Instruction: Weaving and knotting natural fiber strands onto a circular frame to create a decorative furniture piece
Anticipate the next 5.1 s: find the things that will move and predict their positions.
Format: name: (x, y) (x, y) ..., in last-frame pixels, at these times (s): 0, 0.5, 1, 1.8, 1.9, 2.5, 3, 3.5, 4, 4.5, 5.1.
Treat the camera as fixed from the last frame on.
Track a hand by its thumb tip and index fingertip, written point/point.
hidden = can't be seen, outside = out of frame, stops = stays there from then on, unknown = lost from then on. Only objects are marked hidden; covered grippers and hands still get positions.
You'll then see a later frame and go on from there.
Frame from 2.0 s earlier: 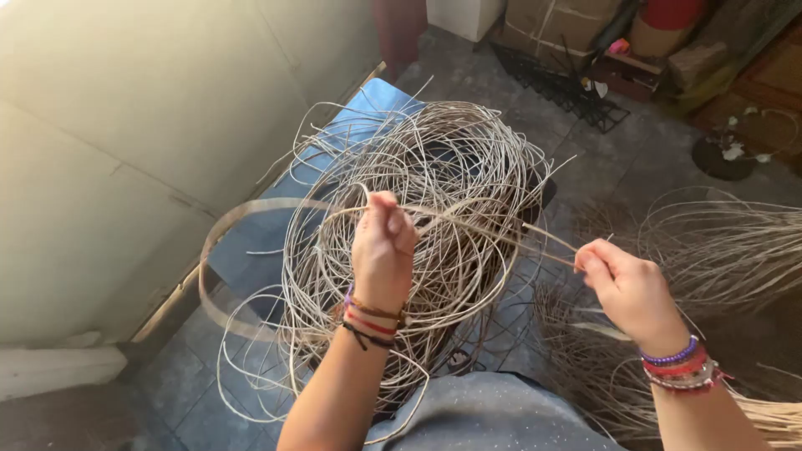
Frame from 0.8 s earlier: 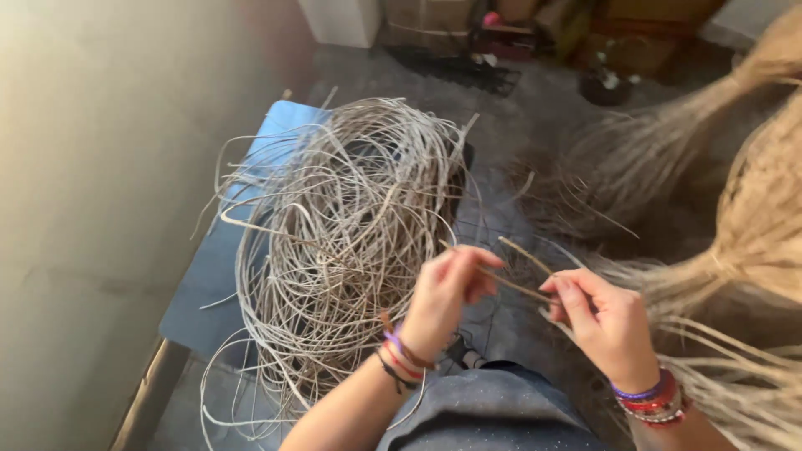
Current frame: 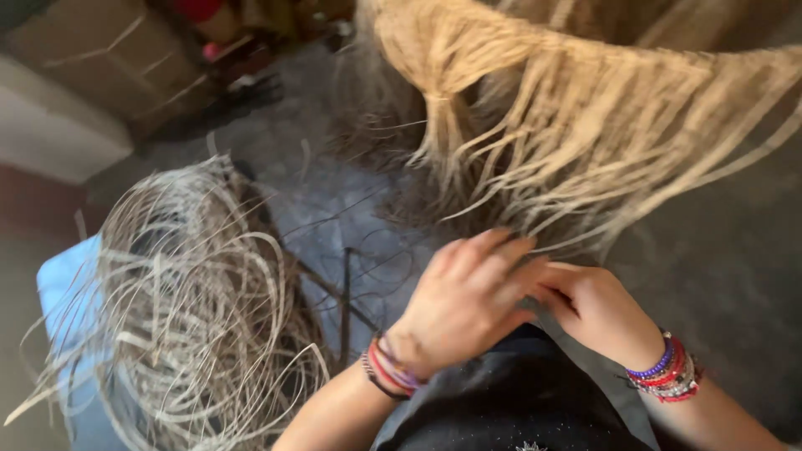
long tan fiber strand: (536, 283) (712, 283) outside (781, 213) (796, 220) outside outside (789, 137) outside (792, 73) outside
left hand: (534, 312)/(544, 260) (604, 236)/(588, 243) (740, 285)/(749, 284) (763, 250)/(744, 187) outside/(787, 222) outside outside (735, 165)/(741, 145) outside (771, 103)/(754, 99) outside
right hand: (536, 292)/(527, 291) outside outside outside outside outside outside/(787, 144) outside outside outside outside

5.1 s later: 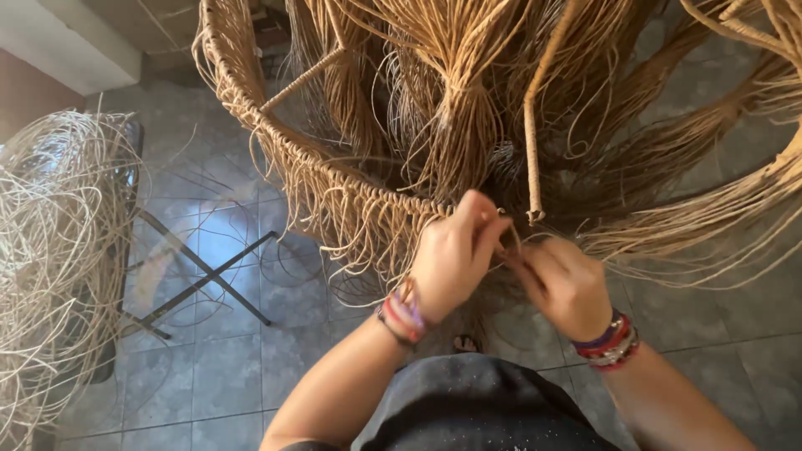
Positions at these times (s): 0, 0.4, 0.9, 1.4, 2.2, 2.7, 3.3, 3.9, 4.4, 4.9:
long tan fiber strand: (508, 228) (502, 226) (491, 239) (494, 246) (492, 234) (492, 233) (487, 230) (492, 228) (488, 239) (473, 243)
left hand: (508, 223)/(494, 220) (441, 232)/(458, 226) (460, 245)/(466, 213) (469, 230)/(485, 200) (471, 234)/(478, 212) (477, 269)/(489, 238) (427, 135)/(439, 187) (409, 118)/(431, 160) (446, 269)/(470, 318) (450, 283)/(455, 322)
right hand: (511, 264)/(515, 254) (515, 261)/(506, 261) (506, 263)/(492, 265) (502, 263)/(479, 265) (511, 262)/(492, 263) (506, 264)/(484, 257) (503, 270)/(490, 255) (510, 278)/(494, 279) (497, 319)/(496, 305) (496, 230)/(502, 225)

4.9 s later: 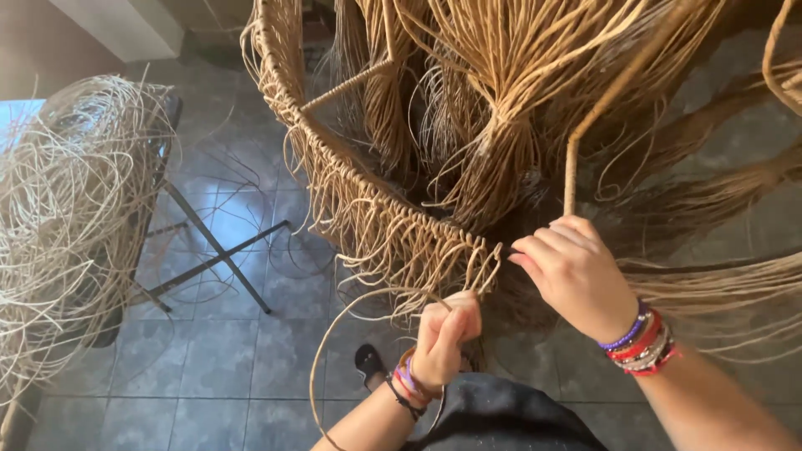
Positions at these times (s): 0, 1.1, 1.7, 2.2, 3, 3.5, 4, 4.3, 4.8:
long tan fiber strand: hidden hidden hidden outside (3, 139) (5, 138) (24, 135) (40, 136) (4, 129)
left hand: (460, 306)/(459, 345) (75, 325)/(94, 317) outside outside outside/(1, 107) outside/(9, 128) outside (22, 131)/(49, 126) outside
right hand: (512, 259)/(519, 255) (141, 360)/(112, 337) (46, 220)/(39, 211) (15, 134)/(23, 150) (64, 152)/(67, 146) (55, 150)/(65, 160) (70, 142)/(76, 151) (45, 143)/(51, 150) (48, 143)/(61, 152)

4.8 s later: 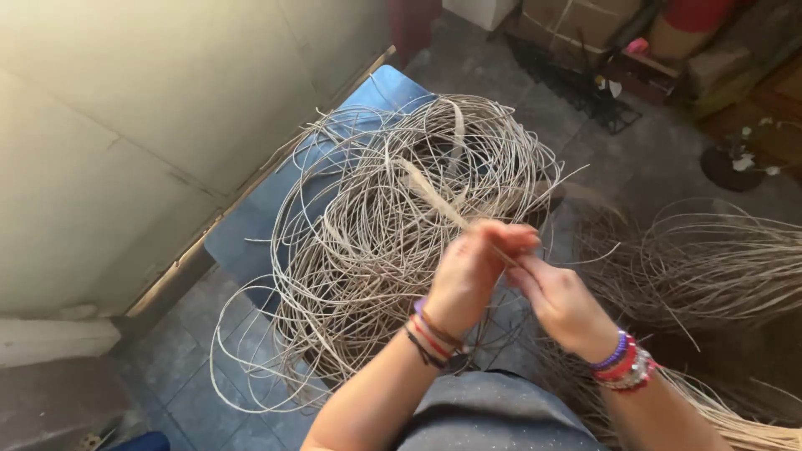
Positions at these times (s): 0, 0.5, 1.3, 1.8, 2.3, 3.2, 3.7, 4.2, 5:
long tan fiber strand: (501, 253) (499, 284) outside outside outside outside outside outside outside
left hand: (484, 230)/(519, 235) (466, 245)/(502, 247) outside outside outside outside outside outside outside
right hand: (514, 273)/(504, 272) (544, 323)/(543, 350) outside outside outside outside outside outside outside

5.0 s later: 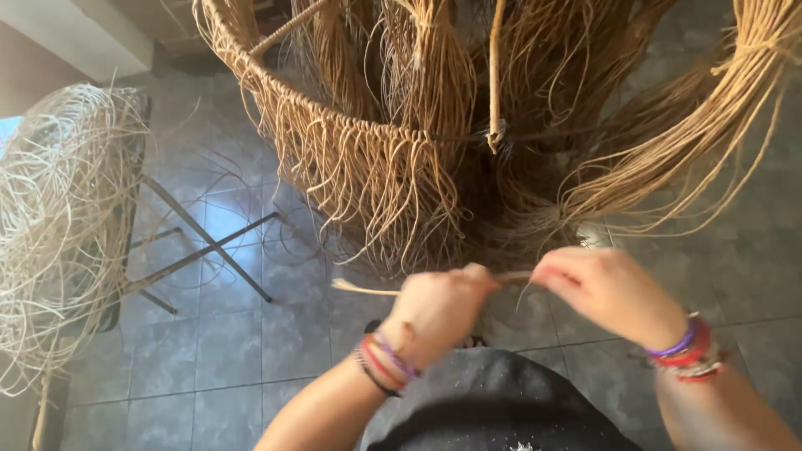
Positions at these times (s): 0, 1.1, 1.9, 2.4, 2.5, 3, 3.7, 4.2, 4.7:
long tan fiber strand: (511, 277) (467, 260) (452, 259) (425, 231) (429, 227) (480, 160) (471, 163) stops
left hand: (483, 288)/(479, 288) (388, 287)/(371, 296) (448, 270)/(443, 239) (380, 221)/(385, 226) (385, 217)/(390, 220) (384, 188)/(385, 184) (467, 208)/(472, 203) (470, 146)/(465, 148) (459, 186)/(464, 177)
right hand: (541, 277)/(538, 285) (555, 256)/(559, 269) (464, 268)/(476, 275) (481, 245)/(477, 247) (486, 244)/(486, 248) (525, 157)/(504, 154) (475, 187)/(472, 153) (476, 180)/(479, 169) (487, 184)/(475, 189)

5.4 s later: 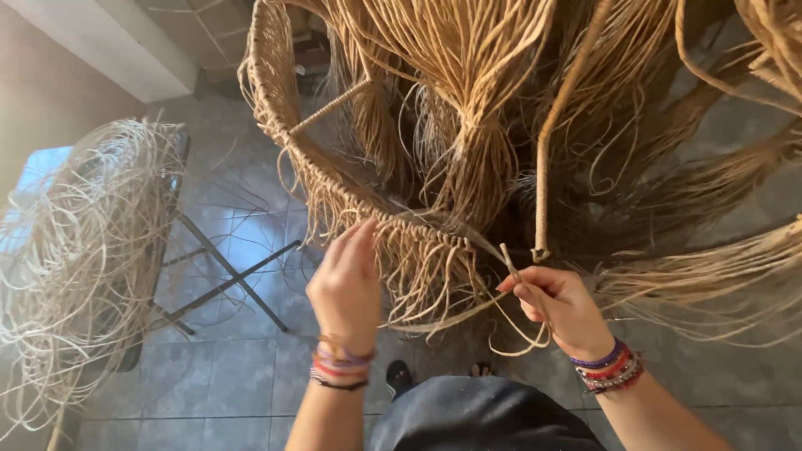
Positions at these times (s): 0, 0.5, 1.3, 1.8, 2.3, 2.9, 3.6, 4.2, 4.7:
long tan fiber strand: (514, 272) (509, 272) (510, 265) (510, 270) (509, 271) (496, 276) (493, 274) (484, 268) (462, 264)
left hand: (370, 242)/(377, 223) (460, 272)/(475, 232) (481, 273)/(495, 261) (412, 265)/(414, 266) (341, 267)/(337, 255) (435, 198)/(457, 243) (453, 260)/(475, 289) (448, 292)/(461, 330) (401, 338)/(446, 320)
right hand: (513, 287)/(503, 289) (512, 290)/(496, 297) (517, 289)/(498, 288) (521, 291)/(497, 288) (519, 291)/(495, 289) (510, 293)/(504, 290) (502, 301)/(491, 309) (492, 264)/(492, 251) (476, 268)/(489, 234)

